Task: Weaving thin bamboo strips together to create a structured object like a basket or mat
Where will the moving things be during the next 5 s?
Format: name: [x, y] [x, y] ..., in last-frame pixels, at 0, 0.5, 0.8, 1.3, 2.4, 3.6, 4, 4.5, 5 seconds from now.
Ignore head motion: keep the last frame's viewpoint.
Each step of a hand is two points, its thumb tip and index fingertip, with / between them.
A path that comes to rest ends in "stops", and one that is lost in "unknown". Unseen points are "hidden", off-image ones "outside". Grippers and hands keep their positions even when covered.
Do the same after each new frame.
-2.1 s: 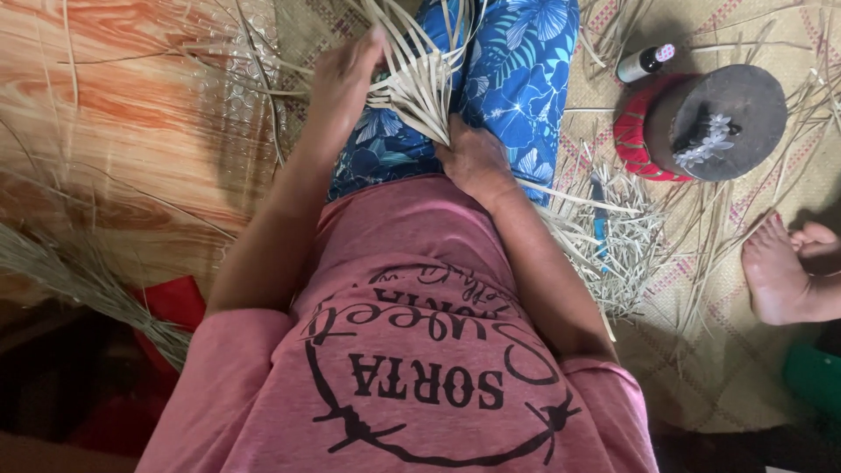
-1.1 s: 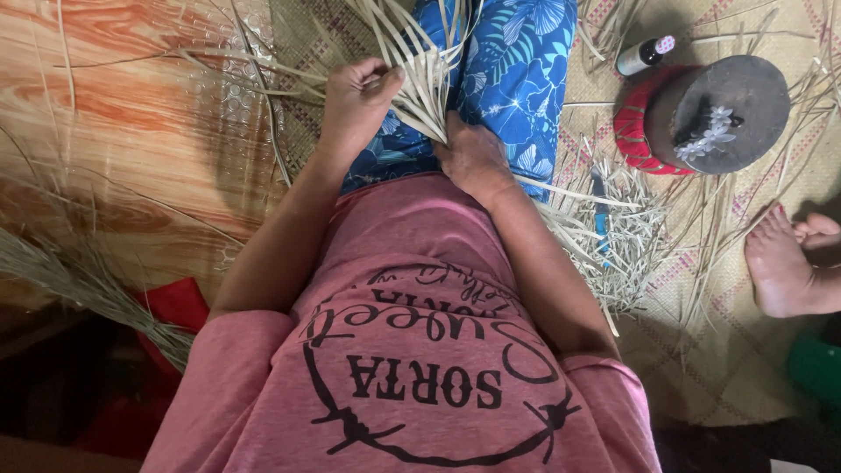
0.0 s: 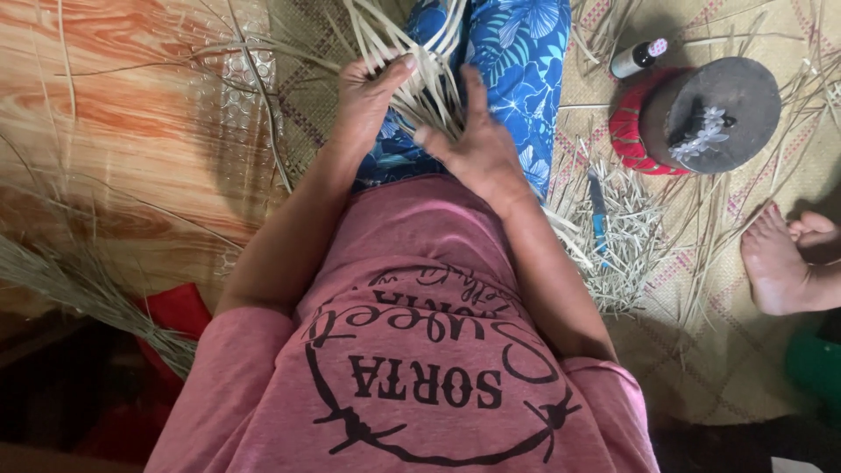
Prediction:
partly woven bamboo strip piece: [415, 71] [413, 72] [413, 72] [404, 82] [387, 107] [393, 108] [393, 108] [389, 108] [386, 102]
left hand: [409, 67]/[406, 50] [411, 73]/[407, 53] [405, 74]/[400, 57] [401, 64]/[392, 51] [395, 91]/[394, 85] [392, 94]/[389, 87] [394, 95]/[390, 83] [384, 96]/[382, 96] [325, 79]/[341, 70]
right hand: [416, 128]/[465, 76] [444, 101]/[438, 86] [428, 107]/[432, 85] [415, 120]/[420, 92] [406, 146]/[398, 135] [440, 75]/[426, 71] [419, 85]/[405, 70] [442, 81]/[430, 85] [378, 165]/[433, 84]

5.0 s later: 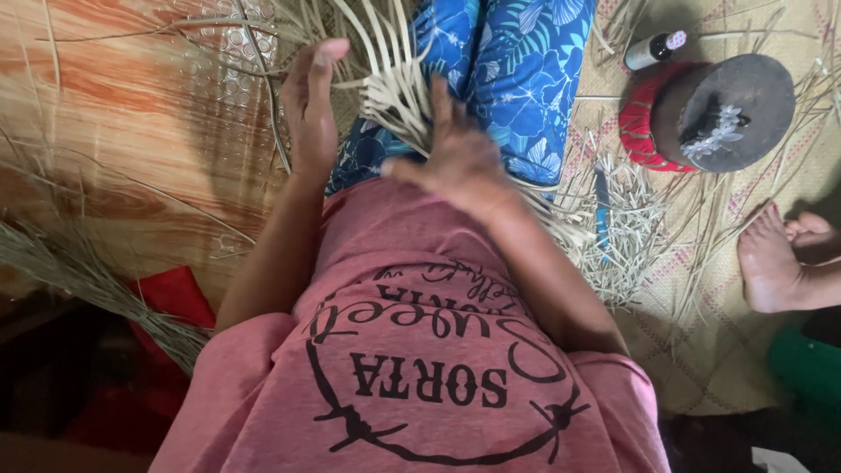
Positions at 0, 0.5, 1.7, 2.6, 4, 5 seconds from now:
partly woven bamboo strip piece: [392, 89] [436, 44] [445, 69] [479, 82] [505, 75] [491, 75]
single thin bamboo strip: hidden hidden hidden hidden [642, 36] [692, 58]
left hand: [327, 61]/[345, 52] [370, 68]/[408, 77] [427, 71]/[416, 69] [410, 62]/[420, 42] [539, 154]/[545, 133] [492, 69]/[521, 31]
right hand: [381, 155]/[440, 71] [441, 114]/[439, 115] [426, 141]/[430, 145] [570, 272]/[601, 201] [629, 53]/[629, 42] [637, 74]/[622, 69]

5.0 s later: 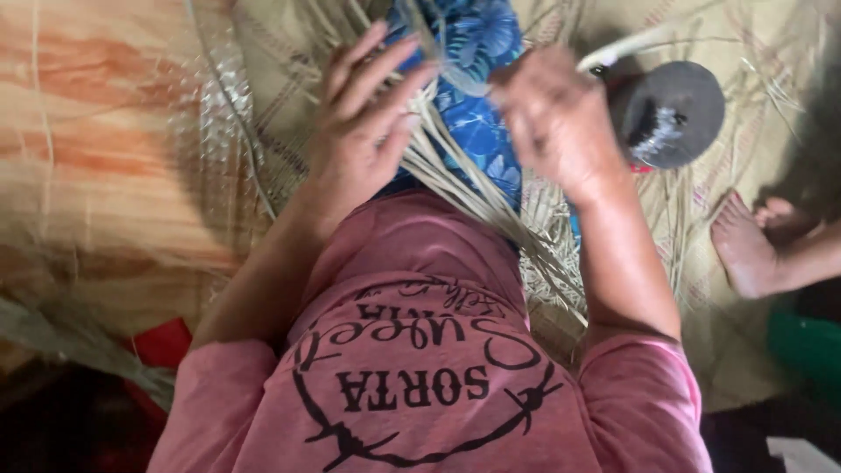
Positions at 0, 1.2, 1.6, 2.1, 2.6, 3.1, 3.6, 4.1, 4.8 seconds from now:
partly woven bamboo strip piece: [410, 110] [356, 140] [360, 135] [367, 135] [370, 133] [369, 134] [369, 131] [371, 133] [369, 138]
single thin bamboo strip: [559, 71] [342, 129] [351, 121] [359, 122] [362, 114] [359, 119] stops
left hand: [407, 105]/[419, 71] [328, 142]/[319, 136] [340, 133]/[340, 130] [339, 145]/[342, 139] [344, 140]/[345, 136] [340, 146]/[344, 135] [334, 128]/[331, 126] [340, 135]/[342, 140] [341, 150]/[342, 136]
right hand: [518, 90]/[510, 89] [367, 113]/[360, 114] [367, 109]/[357, 100] [380, 108]/[372, 98] [383, 102]/[378, 98] stops

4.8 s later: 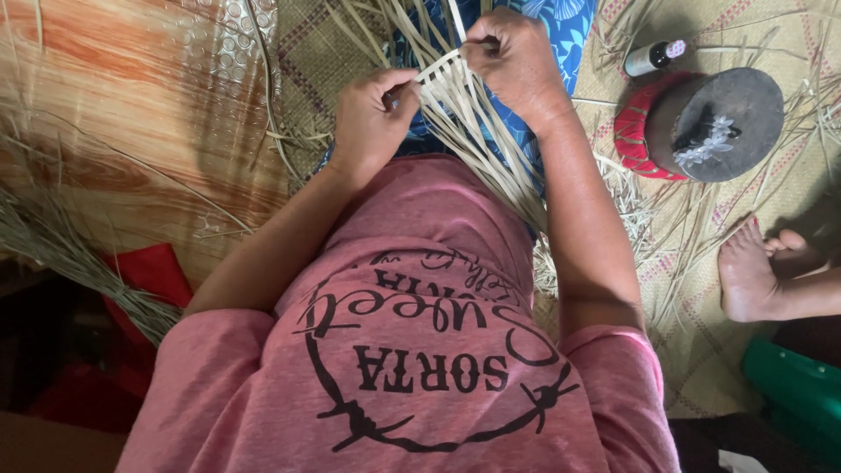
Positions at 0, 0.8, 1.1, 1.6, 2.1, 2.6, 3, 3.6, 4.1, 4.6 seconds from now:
single thin bamboo strip: [440, 62] [439, 60] [440, 63] [435, 65] [437, 61] [441, 59] [428, 69] [427, 75] [455, 79] [458, 80]
left hand: [414, 94]/[420, 77] [409, 74]/[397, 57] [402, 73]/[401, 72] [404, 70]/[411, 84] [401, 63]/[405, 79] [414, 74]/[410, 83] [416, 78]/[417, 76] [411, 74]/[415, 77] [423, 84]/[426, 83] [433, 93]/[435, 84]
right hand: [475, 46]/[472, 47] [473, 50]/[472, 54] [472, 51]/[472, 57] [470, 51]/[466, 57] [467, 59]/[464, 64] [471, 45]/[474, 14] [439, 57]/[448, 64] [447, 68]/[458, 78] [441, 115]/[448, 114] [444, 115]/[448, 114]

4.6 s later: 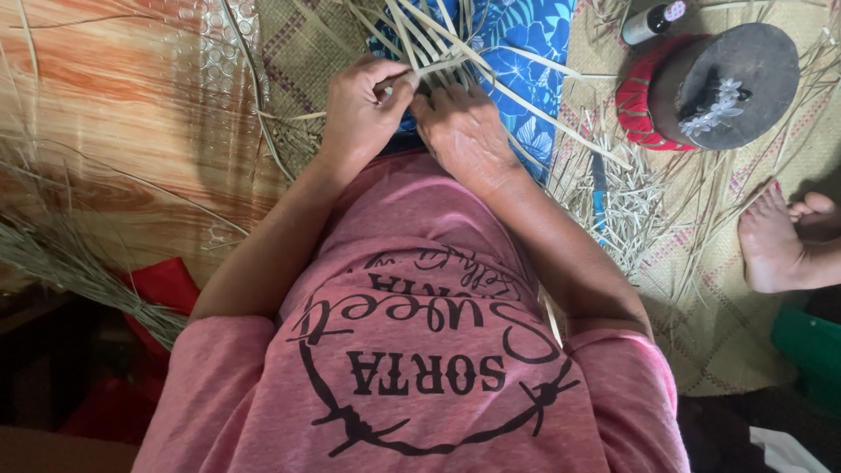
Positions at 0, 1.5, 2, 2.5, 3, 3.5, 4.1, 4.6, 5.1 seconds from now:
partly woven bamboo strip piece: [434, 81] [432, 79] [434, 70] [430, 71] [425, 80] [427, 78] [436, 75] [437, 62] [434, 67]
left hand: [413, 83]/[414, 73] [419, 77]/[418, 69] [418, 66]/[420, 52] [413, 60]/[417, 57] [418, 62]/[423, 69] [417, 61]/[418, 74] [424, 64]/[415, 67] [421, 49]/[427, 41] [421, 49]/[430, 41]
right hand: [427, 104]/[431, 103] [429, 50]/[420, 54] [435, 36]/[426, 29] [427, 52]/[424, 55] [430, 86]/[424, 74] [442, 71]/[433, 67] [432, 41]/[422, 45] [452, 27]/[442, 26] [441, 52]/[430, 41]

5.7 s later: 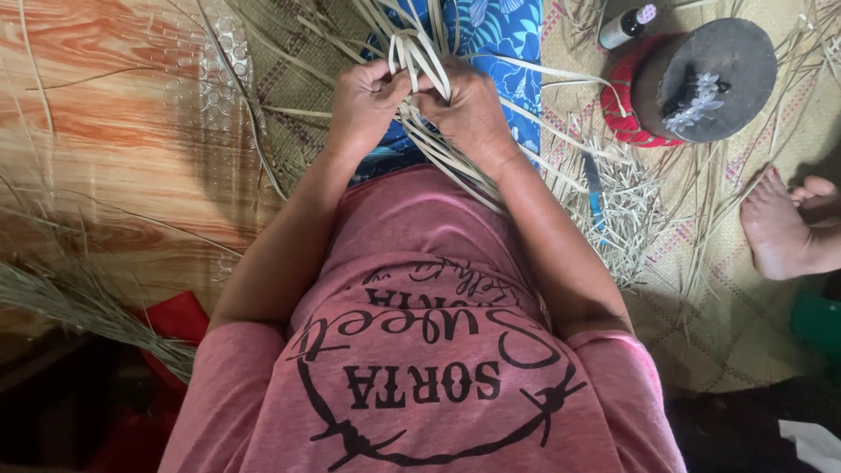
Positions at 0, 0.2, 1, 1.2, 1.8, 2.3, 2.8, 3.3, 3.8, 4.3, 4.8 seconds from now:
partly woven bamboo strip piece: [411, 100] [411, 101] [419, 97] [419, 96] [421, 96] [422, 84] [416, 93] [425, 88] [419, 92] [429, 82] [422, 85]
left hand: [408, 78]/[414, 78] [409, 78]/[417, 76] [413, 84]/[418, 82] [411, 83]/[416, 78] [414, 84]/[405, 99] [410, 70]/[417, 67] [407, 70]/[414, 64] [416, 72]/[418, 66] [416, 73]/[422, 71] [419, 71]/[423, 76] [415, 65]/[423, 55]
right hand: [419, 102]/[411, 92] [417, 99]/[409, 87] [435, 99]/[428, 110] [430, 119]/[421, 118] [426, 65]/[419, 79] [433, 47]/[426, 43] [432, 85]/[423, 79] [440, 73]/[435, 56] [431, 81]/[429, 90] [437, 40]/[436, 37] [441, 78]/[436, 74]

